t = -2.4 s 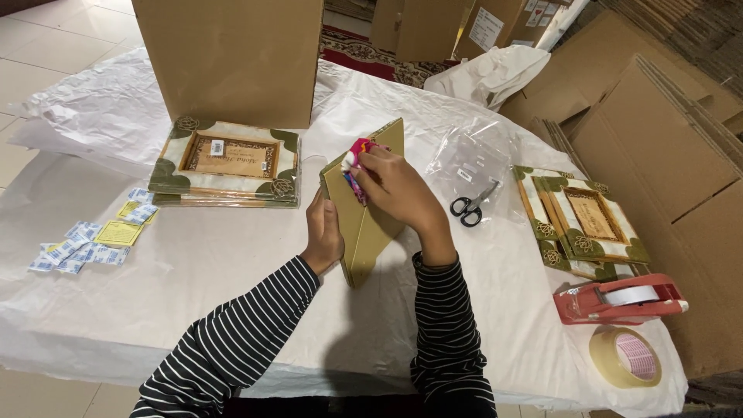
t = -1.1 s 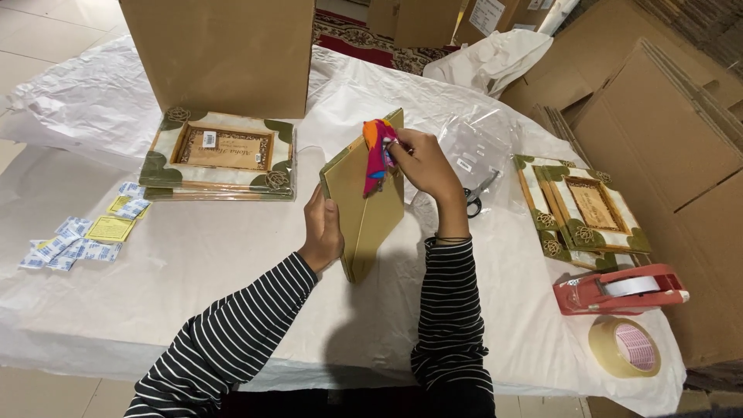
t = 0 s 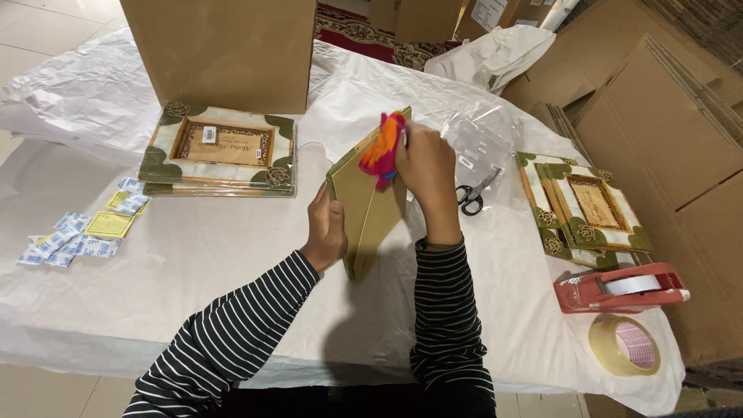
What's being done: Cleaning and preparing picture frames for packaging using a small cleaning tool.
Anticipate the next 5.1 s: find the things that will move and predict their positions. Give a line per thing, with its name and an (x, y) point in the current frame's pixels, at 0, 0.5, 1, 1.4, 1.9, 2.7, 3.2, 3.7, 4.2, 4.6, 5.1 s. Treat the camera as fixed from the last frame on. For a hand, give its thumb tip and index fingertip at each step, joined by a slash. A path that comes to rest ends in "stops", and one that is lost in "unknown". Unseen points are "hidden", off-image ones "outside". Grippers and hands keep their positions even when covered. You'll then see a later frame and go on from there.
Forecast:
pink multicolored cloth: (384, 150) (411, 152) (359, 176) (354, 171) (358, 164) (393, 148) (405, 135) (364, 198) (359, 209) (350, 206) (364, 199)
left hand: (331, 199)/(357, 177) (338, 201)/(362, 177) (320, 194)/(343, 167) (318, 191)/(344, 170) (319, 192)/(340, 174) (319, 191)/(345, 173) (319, 188)/(344, 170) (327, 194)/(353, 176) (327, 195)/(350, 174) (322, 193)/(346, 179) (321, 192)/(348, 179)
right hand: (400, 136)/(400, 145) (429, 152)/(431, 162) (353, 200)/(360, 207) (356, 184)/(369, 194) (354, 184)/(363, 195) (391, 156)/(399, 166) (391, 150)/(403, 162) (383, 197)/(397, 211) (374, 209)/(373, 195) (347, 222)/(350, 210) (359, 206)/(369, 211)

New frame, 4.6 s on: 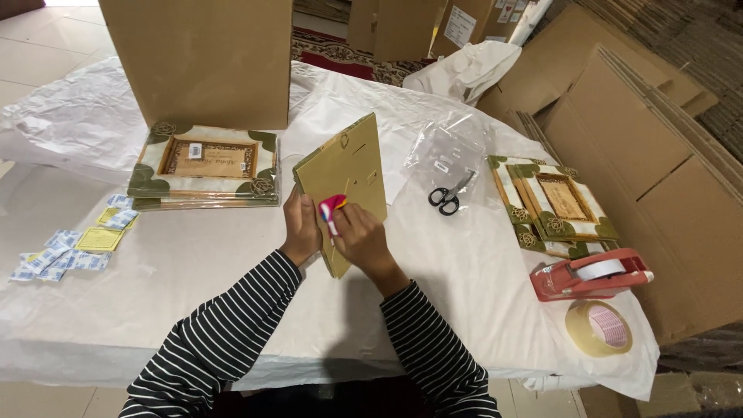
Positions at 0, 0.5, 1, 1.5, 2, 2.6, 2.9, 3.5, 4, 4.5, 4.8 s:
pink multicolored cloth: (332, 211) (345, 204) (359, 195) (372, 180) (343, 233) (356, 235) (351, 233) (371, 220) (371, 207) (384, 207) (381, 205)
right hand: (330, 226)/(333, 215) (340, 211)/(350, 215) (351, 196)/(360, 200) (366, 183)/(370, 185) (334, 239)/(345, 238) (351, 242)/(362, 250) (345, 243)/(356, 238) (367, 219)/(375, 222) (372, 201)/(380, 194) (383, 208)/(389, 198) (379, 210)/(382, 207)

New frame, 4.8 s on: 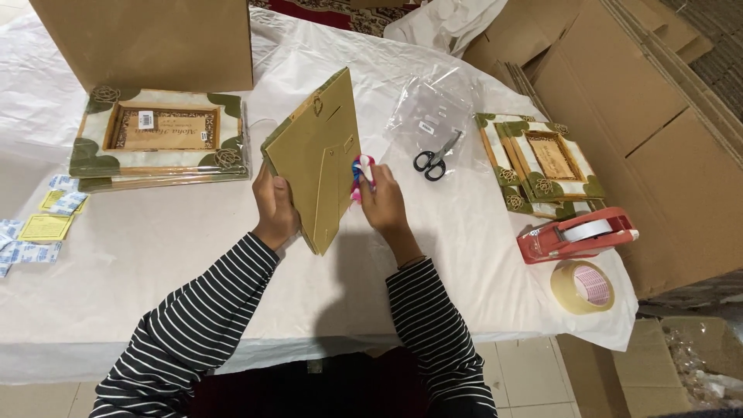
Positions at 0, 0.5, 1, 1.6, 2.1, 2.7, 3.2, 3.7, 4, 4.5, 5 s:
green and white picture frame: (315, 158) (335, 160) (337, 165) (368, 157) (345, 172) (340, 160) (343, 161) (337, 164) (330, 161) (324, 152) (323, 151)
pink multicolored cloth: (362, 174) (345, 196) hidden hidden hidden (401, 171) (404, 165) (407, 158) (376, 139) (294, 137) (293, 135)
left hand: (271, 177)/(300, 154) (312, 195)/(324, 171) (339, 208)/(336, 179) (308, 166)/(294, 136) (302, 153)/(302, 148) (294, 163)/(288, 159) (302, 168)/(294, 173) (305, 169)/(296, 172) (295, 163)/(291, 164) (281, 164)/(281, 158) (274, 169)/(281, 160)
right hand: (360, 179)/(363, 176) (324, 208)/(342, 165) (331, 214)/(340, 182) (415, 175)/(414, 175) (400, 161)/(391, 172) (404, 171)/(405, 158) (383, 197)/(386, 185) (417, 169)/(422, 156) (392, 144)/(382, 146) (294, 149)/(297, 148) (300, 147)/(295, 139)

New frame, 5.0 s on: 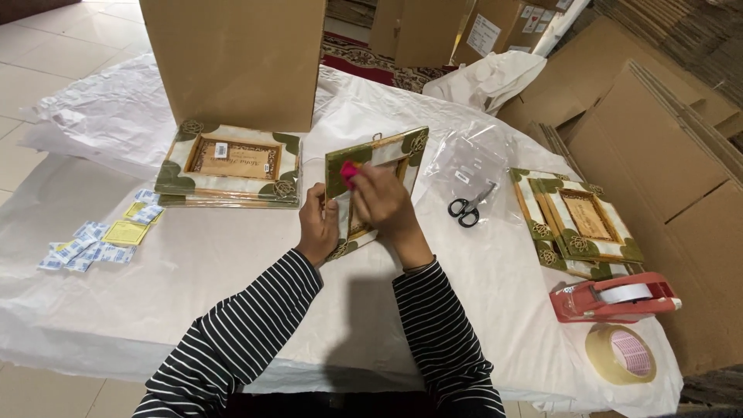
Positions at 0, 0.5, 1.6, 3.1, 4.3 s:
pink multicolored cloth: (349, 173) (351, 178) (406, 151) (417, 171) (405, 173)
right hand: (354, 184)/(351, 177) (354, 190)/(354, 189) (405, 161)/(401, 154) (411, 181)/(420, 163) (398, 187)/(400, 173)

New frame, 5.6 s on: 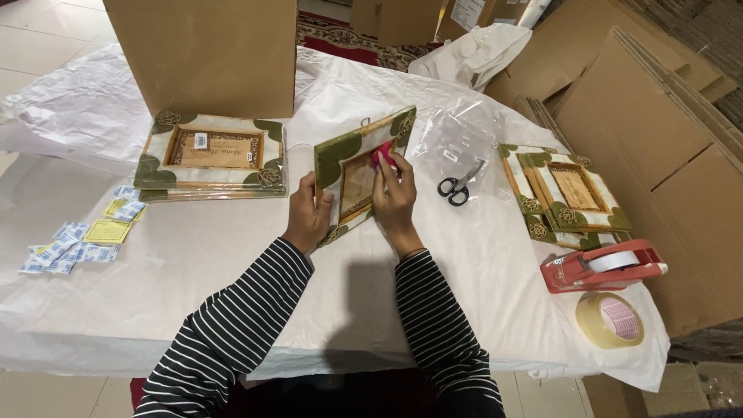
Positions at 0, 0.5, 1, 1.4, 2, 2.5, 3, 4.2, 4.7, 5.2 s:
green and white picture frame: (361, 176) (358, 175) (360, 174) (361, 174) (367, 177) (360, 175) (358, 172) (353, 167) stops
pink multicolored cloth: (383, 156) (372, 157) (358, 169) (359, 175) (357, 179) (337, 179) (326, 177) (334, 190) (339, 181) (340, 169)
right hand: (380, 165)/(379, 152) (370, 170)/(369, 156) (362, 179)/(357, 165) (361, 183)/(363, 172) (356, 184)/(357, 181) (337, 194)/(336, 181) (332, 200)/(321, 187) (329, 212)/(319, 209) (344, 197)/(338, 184) (342, 193)/(335, 177)

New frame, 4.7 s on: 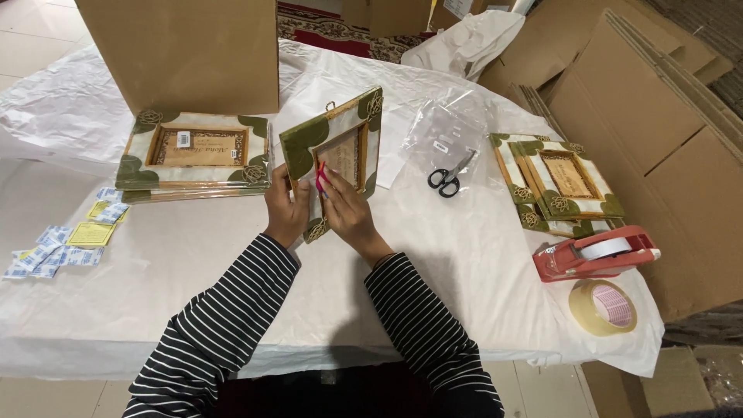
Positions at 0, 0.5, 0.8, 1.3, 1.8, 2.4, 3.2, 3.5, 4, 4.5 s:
pink multicolored cloth: (320, 175) (320, 162) (335, 167) (339, 167) (350, 163) (349, 150) (349, 150) (354, 154) stops
right hand: (327, 191)/(319, 179) (324, 187)/(315, 171) (337, 180)/(326, 169) (341, 181)/(330, 166) (347, 175)/(346, 151) (352, 167)/(345, 145) (349, 167)/(344, 145) (357, 168)/(349, 149) (360, 166)/(355, 153) (359, 170)/(354, 151)

